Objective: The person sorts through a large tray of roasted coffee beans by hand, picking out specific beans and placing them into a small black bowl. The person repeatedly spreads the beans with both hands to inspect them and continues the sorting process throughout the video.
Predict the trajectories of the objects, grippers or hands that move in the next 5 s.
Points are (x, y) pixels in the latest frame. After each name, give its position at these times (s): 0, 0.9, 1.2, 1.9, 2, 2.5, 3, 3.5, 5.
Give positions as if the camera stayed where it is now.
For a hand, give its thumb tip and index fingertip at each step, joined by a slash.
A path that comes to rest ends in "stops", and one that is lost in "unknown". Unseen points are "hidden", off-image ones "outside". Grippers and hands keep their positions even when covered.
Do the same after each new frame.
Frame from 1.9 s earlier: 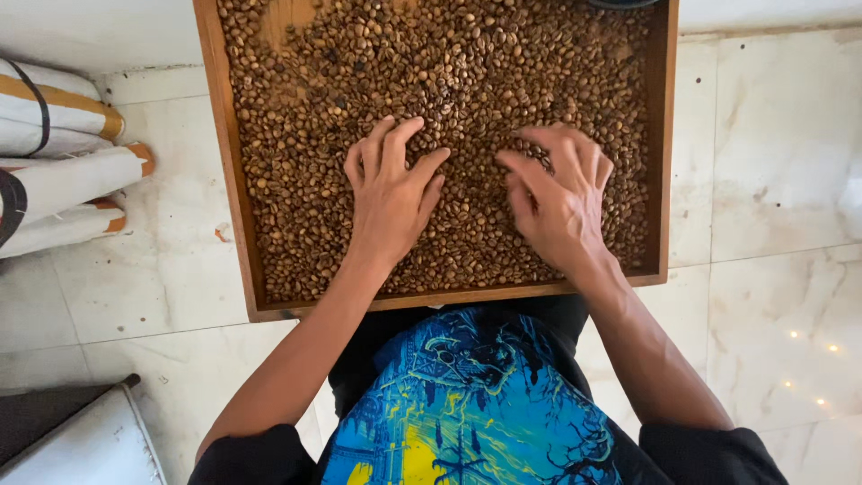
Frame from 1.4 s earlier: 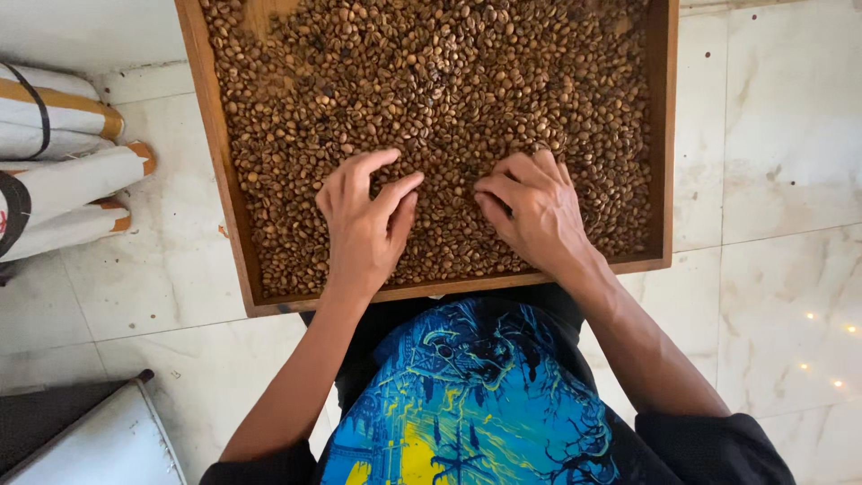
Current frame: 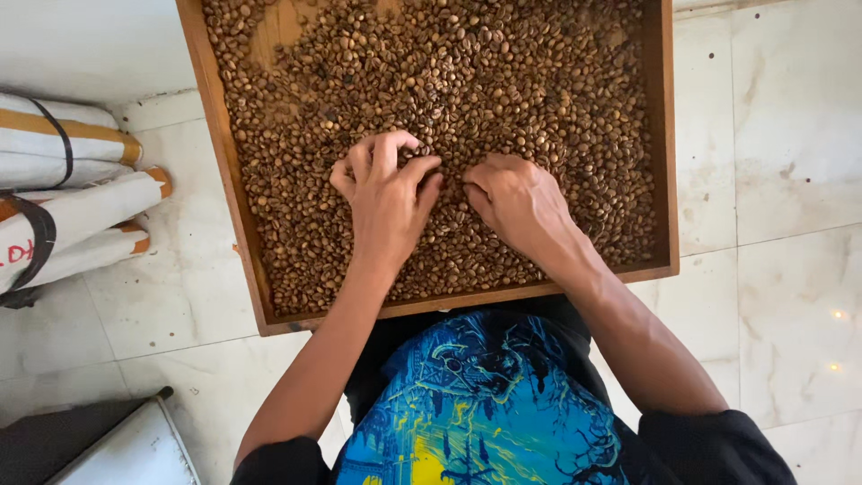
pile of roasted coffee beans: (436, 140) (435, 126) (435, 126) (435, 126) (435, 126) (427, 138) (420, 147) (424, 138) (431, 149)
left hand: (436, 173)/(432, 168) (456, 165)/(441, 169) (465, 152)/(453, 167) (487, 8)/outside (407, 62)/(406, 57) (434, 183)/(419, 153) (447, 159)/(425, 147) (409, 175)/(399, 151) (435, 151)/(420, 151)
right hand: (470, 186)/(473, 189) (497, 171)/(495, 159) (503, 157)/(498, 145) (617, 15)/outside (608, 70)/(603, 46) (446, 189)/(449, 164) (477, 178)/(474, 161) (519, 159)/(516, 151) (483, 154)/(480, 139)

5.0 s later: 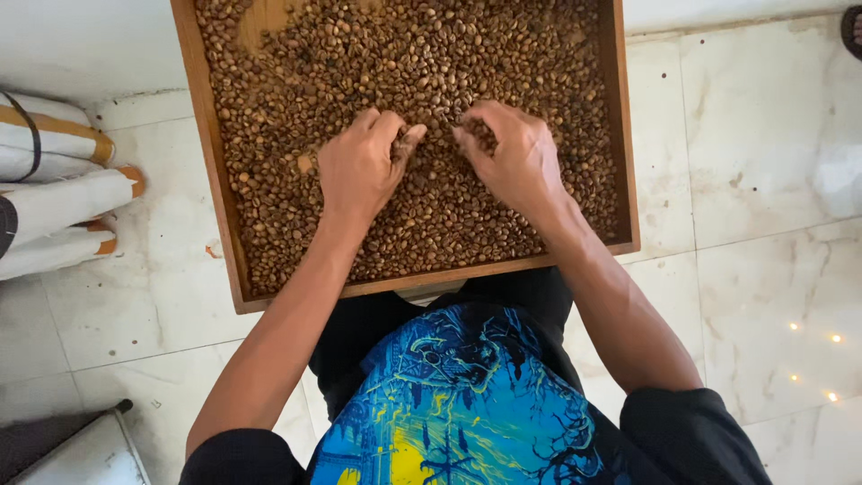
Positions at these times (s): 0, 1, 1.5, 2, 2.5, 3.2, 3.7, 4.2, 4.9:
pile of roasted coffee beans: (415, 110) (422, 103) (412, 102) (410, 109) (413, 116) (418, 108) (417, 116) (409, 116) (385, 119)
left hand: (417, 129)/(402, 129) (432, 146)/(432, 121) (413, 127)/(392, 73) (405, 211)/(372, 135) (399, 173)/(402, 114) (416, 171)/(404, 116) (448, 144)/(438, 88) (386, 144)/(353, 78) (422, 140)/(388, 77)
right hand: (464, 135)/(461, 119) (454, 170)/(462, 131) (442, 123)/(429, 79) (469, 150)/(458, 129) (460, 151)/(444, 125) (450, 202)/(437, 180) (449, 169)/(438, 125) (426, 181)/(419, 128) (471, 167)/(448, 134)

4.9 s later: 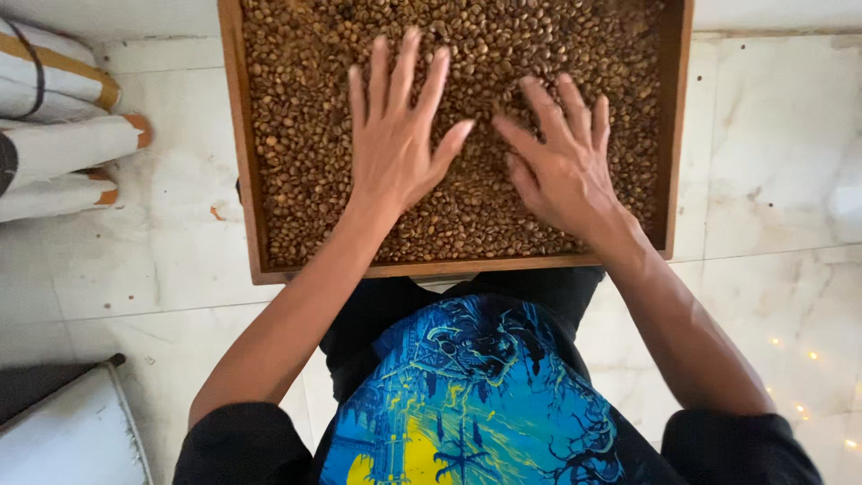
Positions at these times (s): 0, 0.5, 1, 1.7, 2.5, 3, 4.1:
left hand: (471, 123)/(443, 50) (485, 75)/(463, 3) (457, 112)/(428, 38) (490, 172)/(473, 96) (576, 117)/(569, 41) (533, 87)/(519, 13) (585, 153)/(577, 155)
right hand: (518, 157)/(499, 119) (498, 104)/(520, 37) (488, 140)/(507, 65) (531, 147)/(547, 79) (648, 197)/(635, 163) (629, 145)/(627, 128) (627, 168)/(628, 161)

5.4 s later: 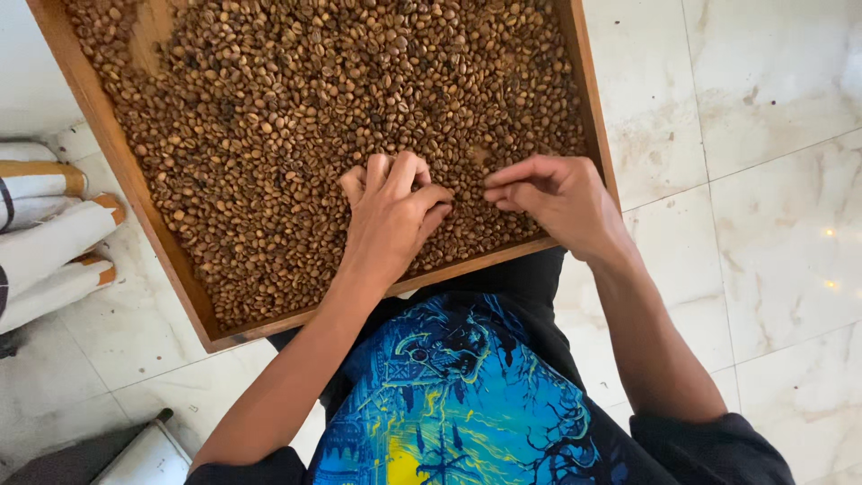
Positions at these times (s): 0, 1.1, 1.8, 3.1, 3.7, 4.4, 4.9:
left hand: (451, 203)/(441, 203) (270, 42)/(274, 19) (220, 213)/(223, 191) (246, 241)/(246, 233) (214, 266)/(212, 248) (221, 271)/(226, 258) (225, 273)/(226, 258)
right hand: (512, 190)/(493, 180) (452, 26)/outside (358, 195)/(352, 174) (298, 198)/(301, 203) (278, 247)/(265, 238) (281, 230)/(275, 230) (276, 237)/(276, 235)

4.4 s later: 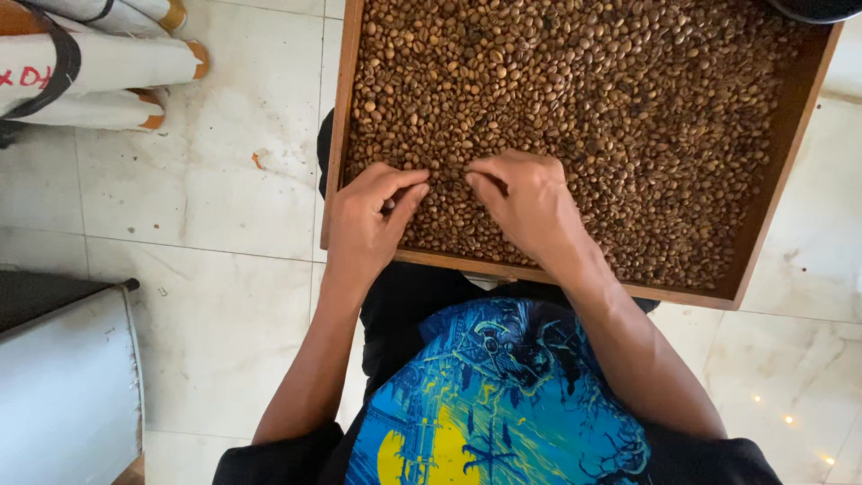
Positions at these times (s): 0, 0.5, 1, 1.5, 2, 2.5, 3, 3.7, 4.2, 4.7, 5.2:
pile of roasted coffee beans: (559, 104) (559, 104) (559, 104) (559, 104) (559, 104) (559, 104) (559, 104) (573, 105) (582, 107) stops
few dark coffee beans: hidden hidden (510, 218) (520, 222) (737, 102) (794, 19) hidden hidden hidden hidden hidden
left hand: (422, 184)/(429, 173) (421, 188)/(425, 174) (476, 219)/(481, 208) (488, 235)/(480, 234) (738, 55)/(765, 23) outside (598, 56)/(606, 26) (560, 199)/(571, 145) (554, 177)/(546, 149) (551, 166)/(544, 161) (514, 140)/(506, 142)
right hand: (477, 174)/(466, 170) (466, 177)/(460, 175) (514, 204)/(486, 207) (534, 219)/(502, 212) (731, 128)/(744, 62) (800, 22)/outside outside (592, 185)/(603, 160) (590, 181)/(593, 180) (588, 163)/(581, 159) (549, 171)/(549, 177)

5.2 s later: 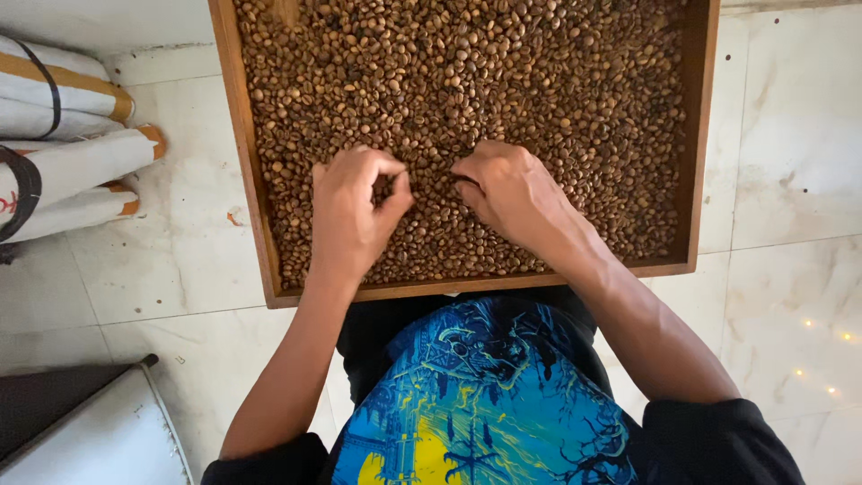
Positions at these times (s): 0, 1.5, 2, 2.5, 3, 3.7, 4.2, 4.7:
left hand: (408, 170)/(403, 172) (435, 199)/(435, 199) (539, 129)/(541, 113) outside (464, 124)/(452, 78) (417, 185)/(364, 122) (410, 176)/(422, 156) (460, 214)/(459, 167)
right hand: (460, 185)/(464, 190) (491, 184)/(485, 173) (543, 115)/(546, 109) outside (535, 136)/(559, 88) (428, 144)/(443, 72) (502, 171)/(492, 150) (475, 225)/(479, 165)

